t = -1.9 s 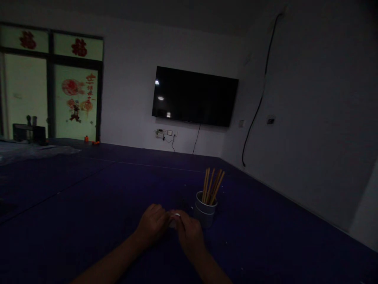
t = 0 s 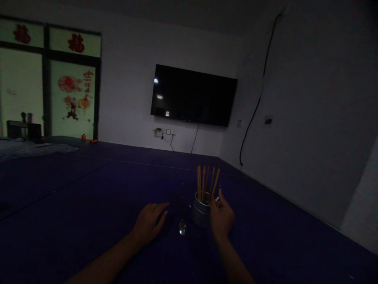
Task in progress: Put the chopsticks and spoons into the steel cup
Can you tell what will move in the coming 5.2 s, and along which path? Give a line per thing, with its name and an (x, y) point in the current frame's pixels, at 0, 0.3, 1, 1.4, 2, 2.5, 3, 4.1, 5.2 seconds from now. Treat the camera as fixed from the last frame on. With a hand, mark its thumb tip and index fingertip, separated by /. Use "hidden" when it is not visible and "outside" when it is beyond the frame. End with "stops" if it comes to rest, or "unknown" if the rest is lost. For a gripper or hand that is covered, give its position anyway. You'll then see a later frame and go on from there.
metal spoon: (182, 223) (182, 223) (182, 223) (182, 223) (182, 222) (182, 215) (182, 216) (162, 204) (170, 219)
left hand: (165, 213)/(170, 206) (166, 214)/(169, 207) (166, 214)/(170, 210) (167, 214)/(170, 213) (167, 215)/(168, 218) (167, 215)/(167, 221) (167, 216)/(167, 222) (169, 215)/(170, 210) (166, 216)/(165, 219)
right hand: (213, 195)/(220, 191) (213, 196)/(221, 192) (214, 194)/(220, 193) (185, 206)/(183, 205) (179, 223)/(184, 225) (179, 225)/(184, 226) (181, 224)/(183, 226) (170, 225)/(170, 224) (167, 224)/(166, 208)

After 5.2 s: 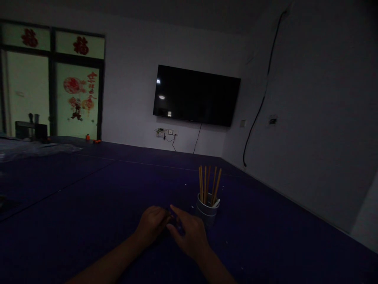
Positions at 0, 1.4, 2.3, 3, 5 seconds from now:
white ceramic spoon: (217, 203) hidden hidden hidden (210, 199)
metal spoon: (172, 219) (214, 199) (217, 194) hidden hidden
left hand: (169, 216)/(168, 219) (171, 216)/(173, 208) (171, 218)/(173, 213) stops
right hand: (170, 224)/(169, 208) (217, 199)/(209, 197) (212, 196)/(210, 200) (206, 197)/(205, 202) (192, 204)/(206, 195)

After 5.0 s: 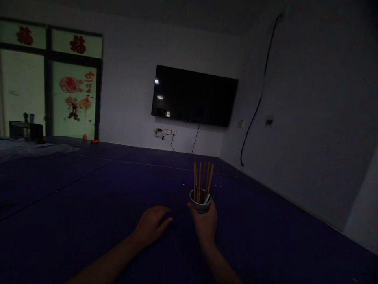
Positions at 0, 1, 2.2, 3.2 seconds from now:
steel cup: (201, 204) (174, 213) (131, 186) (130, 191)
bunch of wooden chopsticks: (202, 181) (172, 186) (124, 168) (123, 168)
white ceramic spoon: (207, 199) (181, 204) (137, 178) (137, 179)
metal spoon: hidden (182, 190) (135, 172) (120, 179)
left hand: (171, 220)/(172, 212) (173, 227)/(172, 202) (137, 191)/(123, 184) unknown
right hand: (190, 204)/(204, 195) (167, 220)/(175, 201) (171, 215)/(180, 198) (171, 217)/(177, 201)

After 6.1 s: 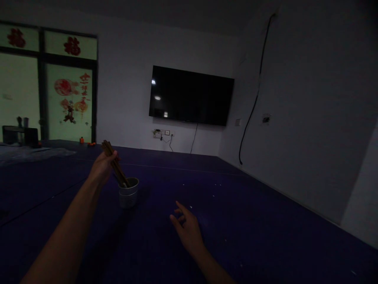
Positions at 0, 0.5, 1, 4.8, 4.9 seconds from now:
bunch of wooden chopsticks: (116, 165) (109, 156) (82, 142) (103, 206) (103, 206)
left hand: (121, 150)/(115, 154) (113, 143)/(107, 145) (92, 146)/(86, 148) unknown

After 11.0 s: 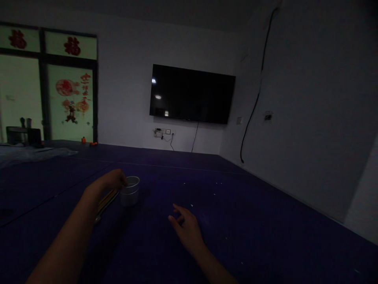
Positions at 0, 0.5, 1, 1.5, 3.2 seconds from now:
left hand: (118, 190)/(126, 190) (119, 187)/(126, 188) (122, 183)/(128, 185) (122, 171)/(129, 169) unknown

